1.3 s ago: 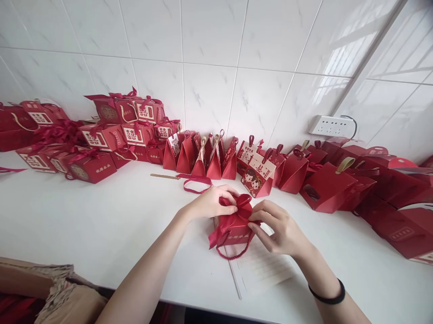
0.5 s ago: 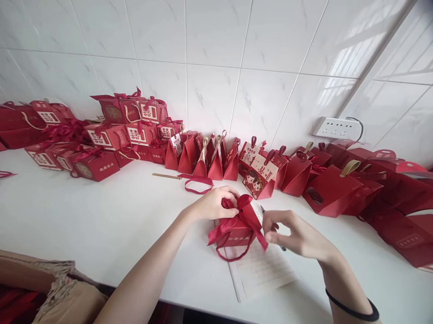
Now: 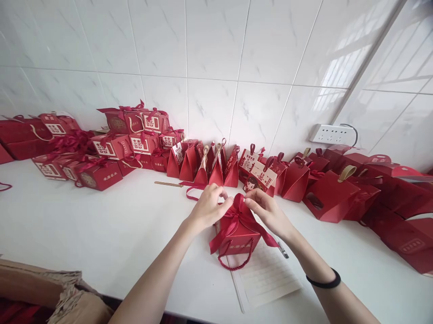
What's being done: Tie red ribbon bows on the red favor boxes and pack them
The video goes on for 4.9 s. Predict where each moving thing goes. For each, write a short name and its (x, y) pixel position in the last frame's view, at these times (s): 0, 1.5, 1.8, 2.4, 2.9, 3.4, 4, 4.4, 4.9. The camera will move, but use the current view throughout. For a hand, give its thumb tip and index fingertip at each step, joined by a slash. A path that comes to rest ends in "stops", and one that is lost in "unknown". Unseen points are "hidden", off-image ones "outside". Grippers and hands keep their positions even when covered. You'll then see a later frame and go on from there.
left hand: (230, 196)/(226, 201) (221, 204)/(215, 216) (219, 204)/(214, 217) (225, 204)/(211, 218) (225, 201)/(217, 212) (235, 214)/(239, 215) (238, 213)/(241, 218) (239, 213)/(240, 218) (239, 217)/(240, 220)
right hand: (243, 199)/(245, 203) (250, 209)/(258, 220) (249, 210)/(259, 220) (257, 216)/(270, 230) (261, 242)/(265, 268) (265, 258)/(266, 291) (228, 240)/(223, 229) (232, 236)/(225, 238) (235, 238)/(229, 247)

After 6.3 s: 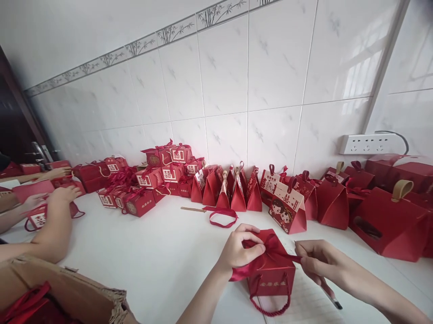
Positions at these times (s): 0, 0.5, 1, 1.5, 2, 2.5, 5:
red favor box with ribbon bow and rope handle: (269, 265) (268, 265) (268, 265) (268, 264) (268, 262) (266, 263) outside
left hand: (265, 249)/(266, 249) (264, 247)/(266, 249) (251, 236)/(243, 232) (248, 235)/(239, 248) (245, 238)/(235, 249) (243, 232)/(236, 245) outside
right hand: (294, 264)/(316, 273) (298, 246)/(300, 259) (270, 241)/(279, 250) (276, 234)/(286, 252) (278, 235)/(288, 252) (283, 237)/(286, 242) unknown

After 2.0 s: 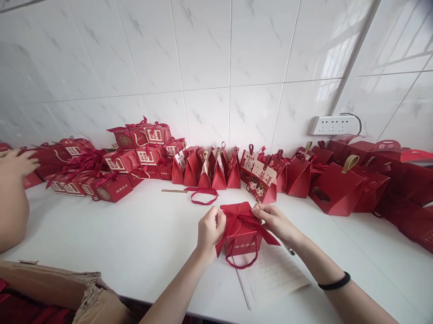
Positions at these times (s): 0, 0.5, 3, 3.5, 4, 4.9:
red favor box with ribbon bow and rope handle: (241, 229) (239, 230) outside outside hidden hidden
black and clear pen: (283, 242) (283, 242) hidden hidden (294, 202) (291, 208)

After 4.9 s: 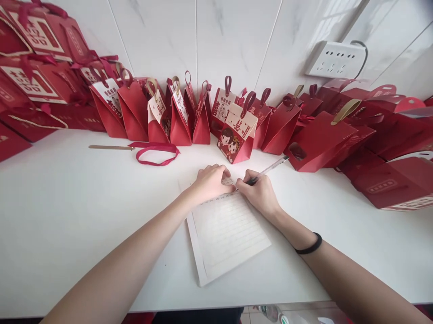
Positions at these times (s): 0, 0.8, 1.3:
black and clear pen: (265, 171) (262, 170) (273, 166)
left hand: (234, 187)/(228, 179) (234, 189)/(229, 179) (212, 164)/(216, 162)
right hand: (239, 182)/(248, 189) (240, 185)/(251, 189) (250, 163)/(249, 174)

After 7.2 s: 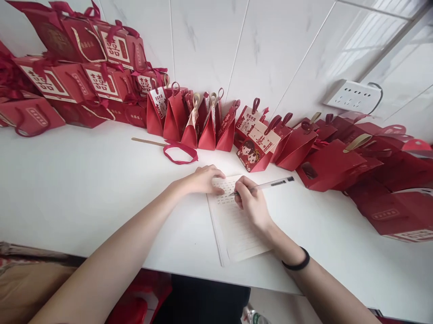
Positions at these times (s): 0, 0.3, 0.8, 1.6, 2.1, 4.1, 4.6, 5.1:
red favor box with double-happiness label: (58, 81) (58, 81) (58, 81) (58, 81) (58, 81) hidden (138, 70) (262, 161)
black and clear pen: (262, 185) (253, 189) (251, 189) (254, 189) (277, 193) (254, 197) stops
left hand: (226, 193)/(226, 180) (225, 193)/(227, 181) (227, 197)/(228, 181) (226, 197)/(228, 181) (216, 179)/(218, 178) unknown
right hand: (238, 183)/(243, 194) (225, 192)/(236, 202) (226, 197)/(236, 204) (228, 195)/(238, 204) (264, 175)/(265, 176) (261, 175)/(258, 176) (265, 170)/(260, 171) (276, 180)/(279, 151)

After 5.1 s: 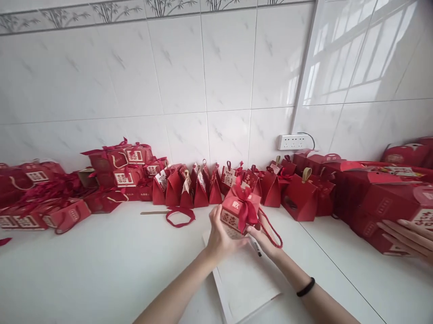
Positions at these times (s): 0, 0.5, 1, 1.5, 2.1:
red favor box with double-happiness label: (240, 209) (237, 238) (229, 220) (229, 224) (224, 223)
left hand: (248, 235)/(221, 206) (225, 241)/(232, 230) (227, 238)/(219, 206) (217, 237)/(221, 206) (220, 216)/(223, 217)
right hand: (248, 223)/(249, 198) (253, 218)/(242, 225) (253, 205)/(241, 210) (242, 215)/(241, 220) (236, 224)/(243, 232)

